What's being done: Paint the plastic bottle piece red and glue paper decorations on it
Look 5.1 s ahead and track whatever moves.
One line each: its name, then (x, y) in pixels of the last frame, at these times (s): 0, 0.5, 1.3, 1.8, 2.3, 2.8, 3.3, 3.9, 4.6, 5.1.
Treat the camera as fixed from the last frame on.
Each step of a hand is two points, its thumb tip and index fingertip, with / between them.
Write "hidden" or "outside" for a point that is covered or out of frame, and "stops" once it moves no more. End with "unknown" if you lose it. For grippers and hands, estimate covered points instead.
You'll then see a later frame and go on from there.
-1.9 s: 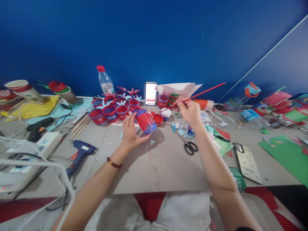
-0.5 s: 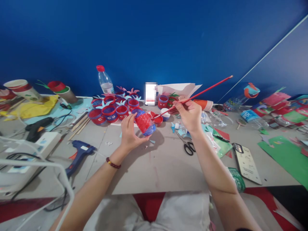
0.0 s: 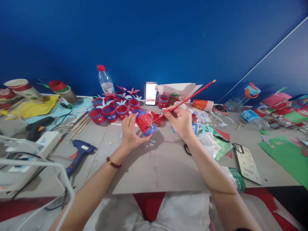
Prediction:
long red paintbrush: (182, 103) (185, 102) (192, 99) (191, 98) (184, 100) (188, 98) (207, 93) (205, 92) (188, 98) (184, 100)
right hand: (162, 111)/(161, 113) (165, 109)/(165, 111) (173, 102)/(173, 107) (175, 100)/(176, 103) (165, 106)/(170, 107) (171, 103)/(176, 104) (184, 97)/(183, 96) (181, 96)/(182, 97) (168, 104)/(170, 107) (166, 106)/(168, 107)

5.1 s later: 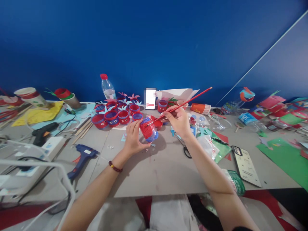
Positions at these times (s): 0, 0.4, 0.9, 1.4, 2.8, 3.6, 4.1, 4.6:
red and blue painted bottle piece: (148, 130) (148, 130) (144, 126) (144, 126) (146, 127) (141, 124) stops
left hand: (151, 141)/(143, 120) (151, 141)/(142, 120) (148, 136)/(137, 118) (149, 137)/(137, 118) (150, 138)/(139, 119) (147, 134)/(132, 117) stops
right hand: (164, 111)/(167, 112) (169, 107)/(173, 108) (163, 113)/(166, 114) (168, 109)/(171, 111) (164, 112)/(167, 114) (160, 116)/(163, 117) (160, 116)/(163, 118) (164, 114)/(164, 116)

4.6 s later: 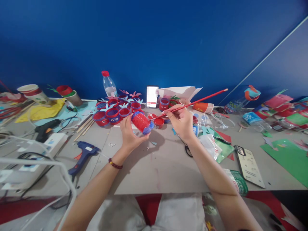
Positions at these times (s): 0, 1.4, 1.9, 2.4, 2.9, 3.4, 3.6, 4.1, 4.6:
long red paintbrush: (187, 105) (193, 116) (193, 114) (184, 102) (176, 109) (173, 109) (173, 107) (174, 109) (177, 105)
left hand: (148, 132)/(133, 115) (148, 131)/(131, 114) (148, 131)/(131, 114) (147, 130)/(130, 113) (146, 130)/(127, 113) (147, 130)/(127, 112) (147, 130)/(128, 112) (146, 131)/(130, 112) (148, 131)/(132, 113)
right hand: (165, 111)/(166, 113) (163, 118)/(161, 118) (161, 119)/(160, 122) (169, 109)/(169, 111) (164, 114)/(162, 117) stops

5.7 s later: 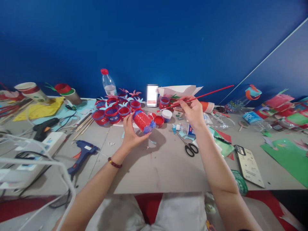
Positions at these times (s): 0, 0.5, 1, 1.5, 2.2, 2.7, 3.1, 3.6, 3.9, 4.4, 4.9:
red and blue painted bottle piece: (143, 121) (144, 122) (143, 122) (143, 122) (146, 124) (146, 123) (146, 122) (146, 121) (146, 122) (146, 122) (151, 126)
long red paintbrush: (197, 98) (185, 103) (184, 105) (186, 102) (187, 102) (186, 102) (188, 102) (185, 104) (187, 102) (194, 100) (188, 102)
left hand: (150, 132)/(135, 113) (149, 133)/(136, 113) (149, 132)/(135, 113) (149, 132)/(134, 113) (151, 135)/(138, 115) (150, 135)/(137, 115) (149, 134)/(137, 113) (149, 133)/(137, 113) (149, 134)/(137, 113) (149, 135)/(137, 114) (151, 138)/(142, 117)
right hand: (178, 99)/(180, 101) (167, 109)/(168, 110) (165, 111)/(166, 111) (167, 109)/(168, 109) (172, 107)/(173, 107) (173, 106)/(173, 107) (172, 106)/(173, 107) (168, 110)/(168, 112) (170, 108)/(171, 110) (177, 102)/(178, 103) (172, 105)/(173, 106)

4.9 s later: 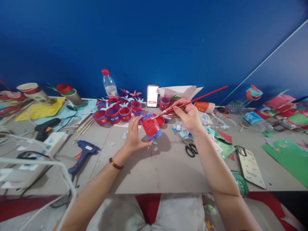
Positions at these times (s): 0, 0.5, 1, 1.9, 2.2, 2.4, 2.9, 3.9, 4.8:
long red paintbrush: (188, 103) (191, 101) (199, 103) (195, 111) (170, 120) (167, 120) (161, 122) (187, 109) (193, 107)
right hand: (173, 106)/(174, 107) (176, 104)/(177, 105) (172, 109)/(171, 110) (178, 104)/(173, 102) (158, 139)/(156, 105) (156, 142)/(152, 106) (154, 141)/(149, 110) (169, 111)/(164, 112) (172, 109)/(169, 111)

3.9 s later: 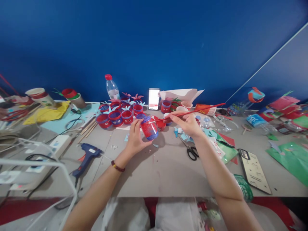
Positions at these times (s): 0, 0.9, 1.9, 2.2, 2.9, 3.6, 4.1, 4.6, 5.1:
long red paintbrush: (188, 113) (194, 111) (189, 119) (193, 117) (192, 124) (195, 122) (192, 117) (188, 114) (187, 115)
right hand: (170, 115)/(166, 116) (173, 113)/(170, 115) (164, 122)/(160, 124) (170, 118)/(166, 119) (170, 118)/(165, 116) (169, 119)/(164, 118) (167, 118)/(163, 118) (167, 118)/(163, 121) (165, 120)/(160, 122)

